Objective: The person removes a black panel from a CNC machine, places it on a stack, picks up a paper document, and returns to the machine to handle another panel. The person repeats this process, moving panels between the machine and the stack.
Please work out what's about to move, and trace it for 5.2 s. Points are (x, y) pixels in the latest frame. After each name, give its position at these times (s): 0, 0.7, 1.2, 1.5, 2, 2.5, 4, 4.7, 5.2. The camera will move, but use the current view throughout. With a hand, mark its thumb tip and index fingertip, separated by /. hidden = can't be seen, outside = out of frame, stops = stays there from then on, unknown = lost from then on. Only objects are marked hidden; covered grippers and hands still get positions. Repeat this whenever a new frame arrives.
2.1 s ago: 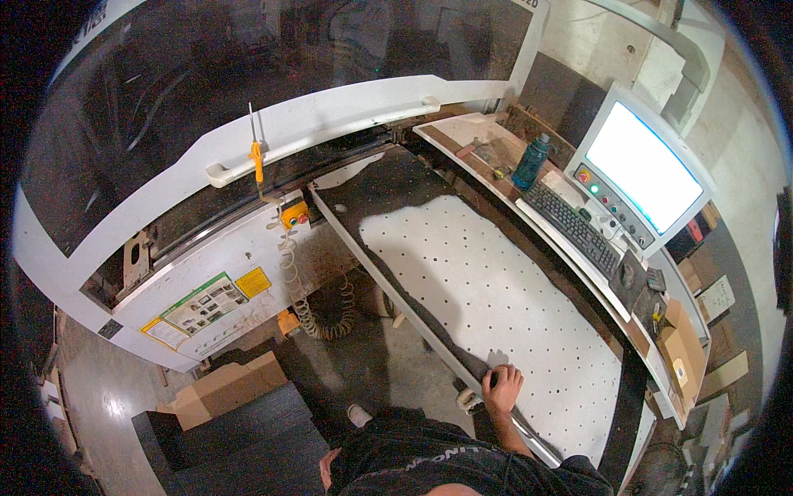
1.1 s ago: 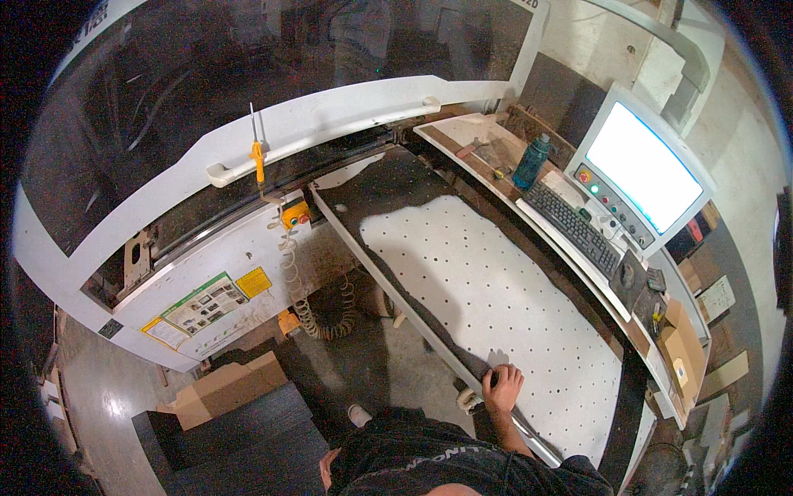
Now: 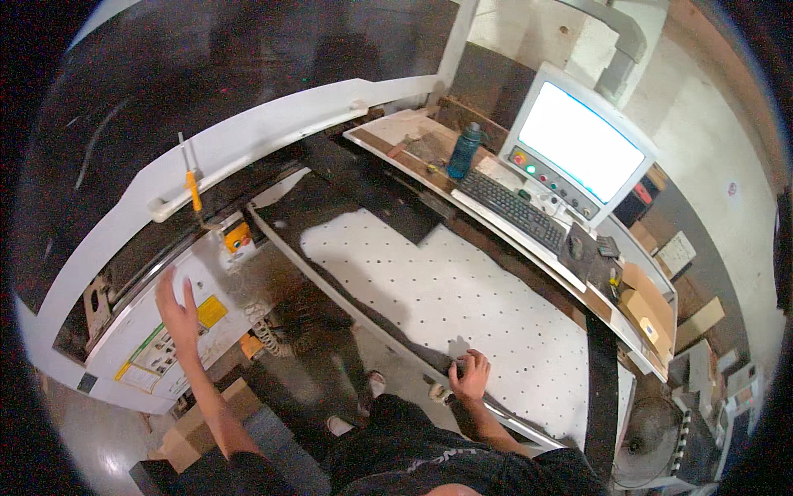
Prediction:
yellow air blow gun: (192, 186) (203, 169) (382, 260) (249, 140) (167, 187) (190, 198) stops
long black drilled panel: (372, 192) (372, 192) (372, 192) (445, 224) (444, 254) (445, 325) (596, 426) (577, 438) (571, 453)
left hand: (184, 283)/(169, 270) (206, 173)/(202, 167) (367, 258)/(359, 265) (253, 152)/(241, 160) (172, 192)/(156, 193) (368, 309)/(359, 299) (563, 387)/(559, 370) (569, 309)/(564, 294) (572, 313)/(569, 299)
right hand: (455, 365)/(463, 357) (482, 358)/(487, 353) (527, 337)/(530, 344) (520, 306)/(534, 316) (505, 343)/(526, 351) (503, 458)/(503, 478) outside outside outside

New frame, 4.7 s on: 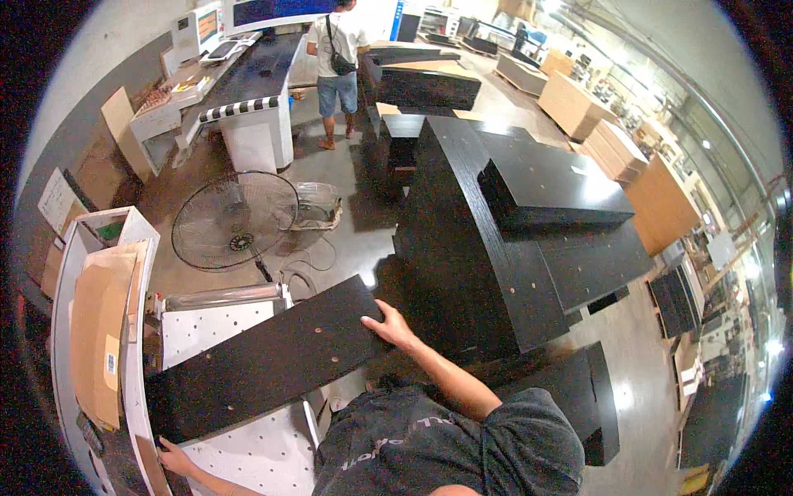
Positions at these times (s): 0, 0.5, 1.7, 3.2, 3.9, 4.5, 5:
long black drilled panel: (273, 357) (296, 359) (453, 241) (540, 202) (556, 189) (559, 182) (558, 182)
left hand: (163, 436)/(156, 444) (159, 417)/(150, 424) (197, 331)/(191, 342) (471, 220)/(470, 200) (493, 170)/(487, 157) (500, 177)/(501, 169) (494, 186)/(500, 173)
right hand: (364, 318)/(372, 301) (430, 304)/(441, 302) (559, 215)/(571, 221) (603, 224)/(601, 227) (559, 221)/(556, 226) (520, 223)/(531, 234) (511, 223)/(520, 232)

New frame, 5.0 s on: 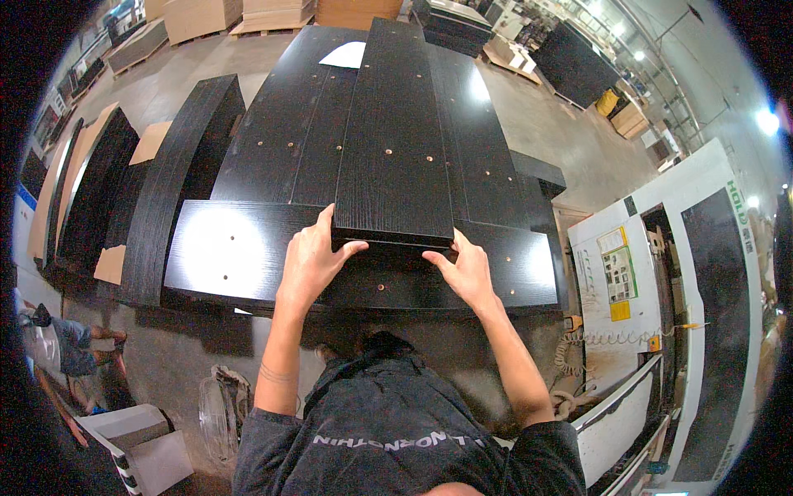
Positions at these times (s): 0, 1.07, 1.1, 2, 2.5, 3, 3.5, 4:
long black drilled panel: (395, 126) (396, 127) (397, 127) (394, 124) (391, 123) (370, 126) (372, 127) (391, 111)
left hand: (359, 238)/(329, 209) (355, 254)/(334, 237) (356, 255)/(334, 238) (339, 271)/(325, 242) (342, 100)/(338, 93) (348, 72)/(347, 75) (348, 73)/(345, 71) (348, 110)/(362, 125)
right hand: (431, 246)/(441, 236) (413, 257)/(429, 249) (413, 258)/(429, 249) (411, 282)/(434, 259) (448, 134)/(444, 131) (411, 81)/(407, 87) (405, 88)/(397, 88) (420, 117)/(407, 122)

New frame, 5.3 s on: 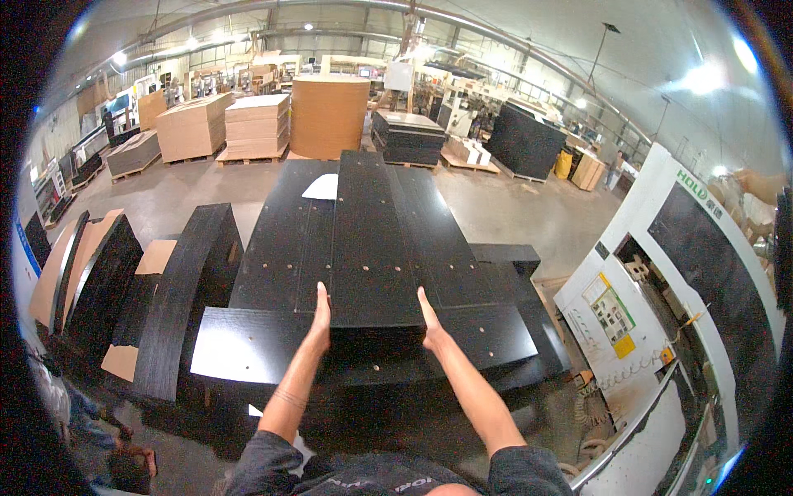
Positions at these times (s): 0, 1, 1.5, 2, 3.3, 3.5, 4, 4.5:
long black drilled panel: (370, 233) (591, 274) (591, 274) hidden hidden hidden hidden hidden
left hand: (320, 285)/(331, 289) (493, 428)/(492, 426) (531, 392)/(530, 392) (522, 373)/(518, 373) (571, 366)/(567, 368) (550, 371)/(547, 372) (545, 389)/(542, 397) (568, 381)/(563, 386)
right hand: (422, 289)/(408, 300) (587, 387)/(582, 372) (626, 318)/(614, 312) (622, 295)/(615, 291) (675, 303)/(674, 298) (658, 343)/(657, 340) (644, 346)/(642, 345) (658, 324)/(664, 318)

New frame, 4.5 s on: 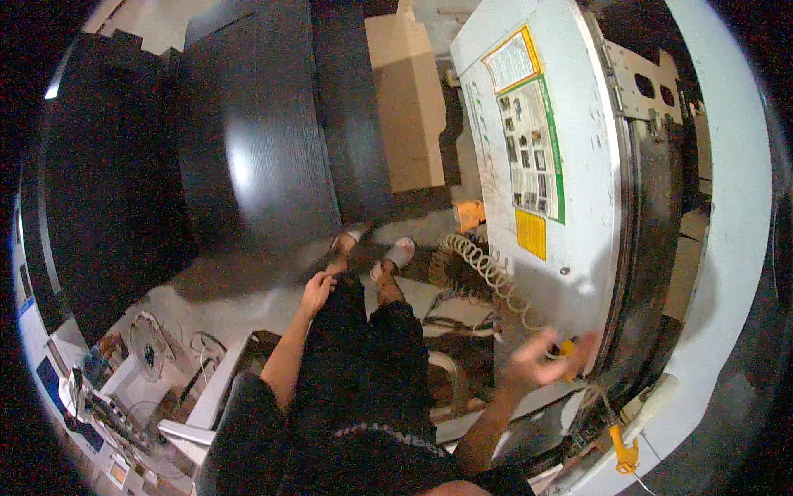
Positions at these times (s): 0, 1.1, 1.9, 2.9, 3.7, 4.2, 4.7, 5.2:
long plain black panel: (351, 109) (354, 147) (358, 141) (359, 127) (366, 132) (374, 122) (375, 113) (399, 158)
left hand: (330, 279)/(331, 278) (350, 221)/(347, 226) (348, 207)/(351, 226) (358, 230)/(346, 234) (371, 221)/(350, 228) (391, 239)/(369, 243) (358, 153)/(339, 143) (357, 124)/(354, 147)
right hand: (556, 333)/(589, 334) (389, 211)/(390, 216) (393, 201)/(390, 205) (390, 210)/(403, 206) (396, 207)/(408, 207) (421, 228)/(430, 235) (426, 238)/(417, 248) (460, 308)/(451, 322)

